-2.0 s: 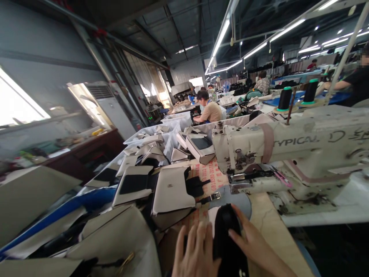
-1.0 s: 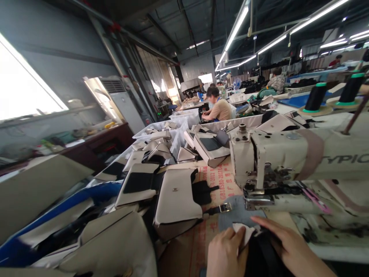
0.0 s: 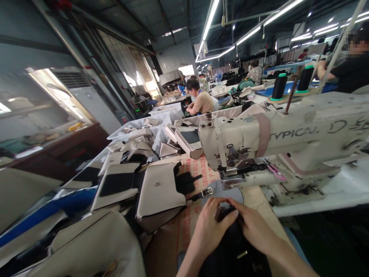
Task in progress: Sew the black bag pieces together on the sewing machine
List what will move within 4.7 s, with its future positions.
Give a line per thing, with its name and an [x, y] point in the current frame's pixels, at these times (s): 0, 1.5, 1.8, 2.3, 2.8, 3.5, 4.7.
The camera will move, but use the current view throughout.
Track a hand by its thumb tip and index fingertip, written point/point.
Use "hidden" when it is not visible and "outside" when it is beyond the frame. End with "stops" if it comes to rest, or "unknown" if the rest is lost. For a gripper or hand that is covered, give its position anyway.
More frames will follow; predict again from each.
black-lined beige bag piece: [232, 248] [229, 263] [231, 261] [234, 260] [230, 253] [226, 258] [224, 259]
left hand: [233, 214]/[230, 201] [224, 224]/[227, 217] [227, 222]/[227, 218] [226, 216]/[225, 223] [222, 205]/[217, 219] [219, 208]/[220, 212] [220, 217]/[226, 220]
right hand: [240, 217]/[226, 199] [225, 226]/[224, 220] [227, 226]/[226, 207] [225, 224]/[229, 223] [226, 222]/[233, 229] [227, 218]/[230, 217] [228, 219]/[231, 219]

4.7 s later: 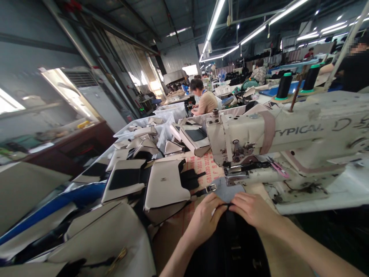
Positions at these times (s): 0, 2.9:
black-lined beige bag piece: [228, 246] [202, 193]
right hand: [231, 211]/[235, 211] [225, 175]/[219, 180]

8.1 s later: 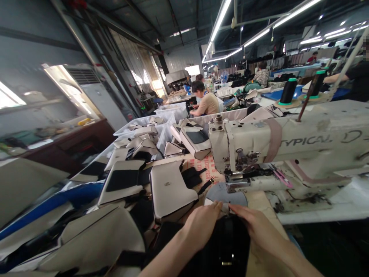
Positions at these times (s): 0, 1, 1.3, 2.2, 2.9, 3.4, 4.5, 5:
black-lined beige bag piece: [222, 248] [223, 240] [222, 242] [221, 246] [215, 245] [208, 246] [204, 202] [204, 212]
left hand: [211, 218]/[225, 205] [226, 205]/[225, 211] [224, 203]/[223, 199] [221, 215]/[226, 207] [219, 210]/[223, 208] [213, 209]/[214, 216] unknown
right hand: [245, 221]/[228, 208] [229, 219]/[231, 224] [229, 219]/[228, 221] [230, 211]/[228, 211] [227, 205]/[226, 208] [229, 201]/[229, 205] [228, 182]/[222, 188] [230, 183]/[223, 190]

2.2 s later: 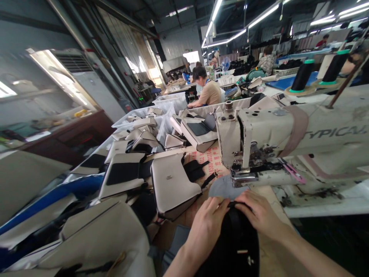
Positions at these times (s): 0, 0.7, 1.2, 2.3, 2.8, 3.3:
black-lined beige bag piece: [229, 246] [223, 245] [215, 246] [208, 198] [210, 211] [194, 211]
left hand: [228, 214]/[233, 204] [226, 208]/[230, 205] [219, 207]/[220, 213] unknown
right hand: [238, 208]/[235, 208] [234, 202]/[233, 205] [237, 198]/[236, 202] [234, 177]/[227, 182] [236, 178]/[228, 185] [236, 179]/[231, 186]

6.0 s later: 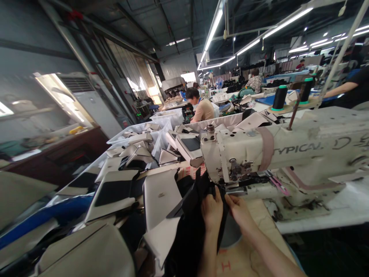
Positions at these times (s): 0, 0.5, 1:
right hand: [225, 197]/[225, 207] [230, 195]/[232, 205] [352, 217]/[328, 202]

